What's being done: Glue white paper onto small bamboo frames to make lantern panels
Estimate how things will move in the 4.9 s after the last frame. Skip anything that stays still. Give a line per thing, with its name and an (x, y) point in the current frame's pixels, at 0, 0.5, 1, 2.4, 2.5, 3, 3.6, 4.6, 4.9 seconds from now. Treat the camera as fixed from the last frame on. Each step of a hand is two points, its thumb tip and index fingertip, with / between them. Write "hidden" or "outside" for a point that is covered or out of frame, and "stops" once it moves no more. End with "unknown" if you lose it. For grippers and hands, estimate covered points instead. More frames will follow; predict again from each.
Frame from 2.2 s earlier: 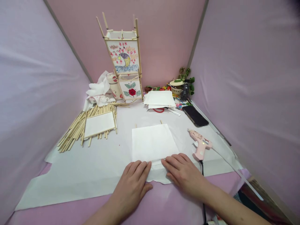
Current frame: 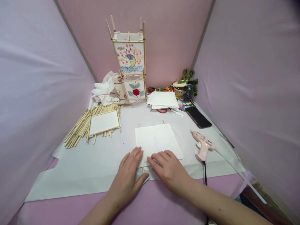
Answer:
left hand: (143, 171)/(144, 152) (142, 172)/(143, 151) (144, 172)/(146, 155) (151, 145)/(148, 130) (153, 143)/(147, 129) (153, 146)/(147, 132) (147, 147)/(140, 133) (164, 165)/(162, 149) (173, 167)/(171, 165)
right hand: (155, 166)/(147, 160) (152, 165)/(150, 167) (152, 166)/(152, 168) (156, 137)/(151, 127) (155, 137)/(150, 127) (154, 141)/(149, 131) (162, 139)/(164, 126) (211, 156)/(208, 158) (197, 146)/(205, 152)

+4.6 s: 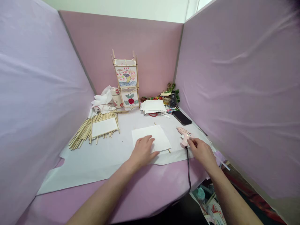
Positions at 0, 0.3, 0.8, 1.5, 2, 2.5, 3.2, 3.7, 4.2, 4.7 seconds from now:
pink hot glue gun: (185, 135) (185, 134) (179, 132) (171, 131) (169, 130) (168, 130) (168, 130) (168, 130) (168, 130) (170, 131)
white paper sheet: (150, 138) (150, 139) (146, 140) (144, 136) stops
left hand: (156, 151)/(154, 141) (164, 153)/(162, 153) (157, 146)/(159, 149) (137, 135)/(143, 133) (138, 137)/(140, 134) stops
right hand: (189, 140)/(189, 144) (180, 137)/(188, 142) (176, 140)/(177, 138) (168, 137)/(170, 138) (166, 136)/(167, 136) (164, 136)/(168, 137) (164, 136)/(168, 139) (163, 136)/(168, 139) (164, 136)/(168, 139) (166, 138)/(170, 141)

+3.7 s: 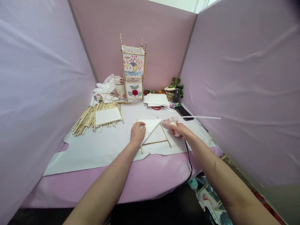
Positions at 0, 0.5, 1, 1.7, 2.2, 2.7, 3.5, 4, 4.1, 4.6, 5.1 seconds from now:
pink hot glue gun: (172, 122) (172, 123) (173, 124) (174, 125) (175, 128) (176, 129) (178, 134) (180, 136) (180, 137) stops
right hand: (167, 128)/(172, 131) (168, 128)/(172, 132) (170, 130)/(173, 133) (170, 131)/(174, 135) (173, 134)/(177, 140) (173, 136)/(178, 142) (176, 139)/(181, 145) (179, 143)/(183, 150) (179, 143)/(184, 151) stops

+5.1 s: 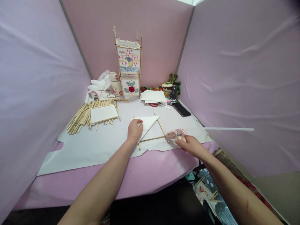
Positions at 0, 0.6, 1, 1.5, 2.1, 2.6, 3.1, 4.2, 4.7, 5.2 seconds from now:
pink hot glue gun: (177, 134) (178, 134) (182, 128) (179, 120) (181, 123) stops
white paper sheet: (147, 123) (147, 123) (147, 123) (147, 123) (144, 125) (149, 128) stops
left hand: (140, 124)/(142, 122) (140, 124)/(142, 122) (140, 124)/(143, 122) (140, 124)/(142, 122) (156, 127)/(160, 125) (161, 137)/(167, 131) (159, 125)/(161, 119) (163, 156)/(161, 137) (155, 161)/(155, 145) (151, 155)/(153, 144)
right hand: (176, 141)/(181, 147) (177, 141)/(182, 147) (178, 132)/(180, 140) (182, 120)/(180, 120) (181, 130)/(183, 127) (170, 141)/(171, 138) (169, 141)/(171, 134) (166, 144)/(168, 131) (161, 153)/(160, 141) (161, 149)/(159, 141)

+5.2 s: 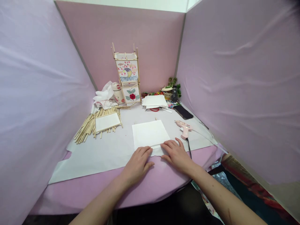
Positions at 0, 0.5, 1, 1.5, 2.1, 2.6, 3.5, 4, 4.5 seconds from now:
pink hot glue gun: (184, 128) (184, 128) (184, 128) (184, 128) (184, 128) (184, 128) (180, 127) (156, 127) (144, 130)
white paper sheet: (150, 135) (150, 135) (150, 135) (150, 135) (150, 135) (152, 129) (153, 127) (146, 125) (149, 123)
left hand: (152, 162)/(154, 150) (150, 159)/(152, 148) (147, 134)/(144, 125) (147, 134)/(144, 125) (146, 134)/(142, 125) (140, 128)/(142, 125) (140, 123)/(136, 127) (139, 123)/(137, 126) (138, 123)/(138, 126)
right hand: (162, 155)/(160, 146) (164, 144)/(162, 136) (152, 133)/(155, 123) (159, 149)/(161, 133) (162, 148)/(156, 141) (159, 134)/(157, 136) (180, 131)/(182, 134) (148, 133)/(149, 131) (140, 132)/(143, 137)

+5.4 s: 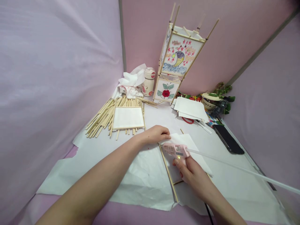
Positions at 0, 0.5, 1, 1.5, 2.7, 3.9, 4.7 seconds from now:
pink hot glue gun: (177, 152) (177, 152) (180, 159) (182, 162) (193, 184) (201, 201) (210, 196)
white paper sheet: (185, 142) (185, 142) (185, 144) (185, 146) (187, 149) stops
right hand: (176, 159)/(175, 162) (177, 160)/(177, 166) (180, 166)/(180, 173) (183, 170)/(182, 177) (194, 196)/(189, 195) (203, 218)/(198, 216) (213, 210)/(207, 211)

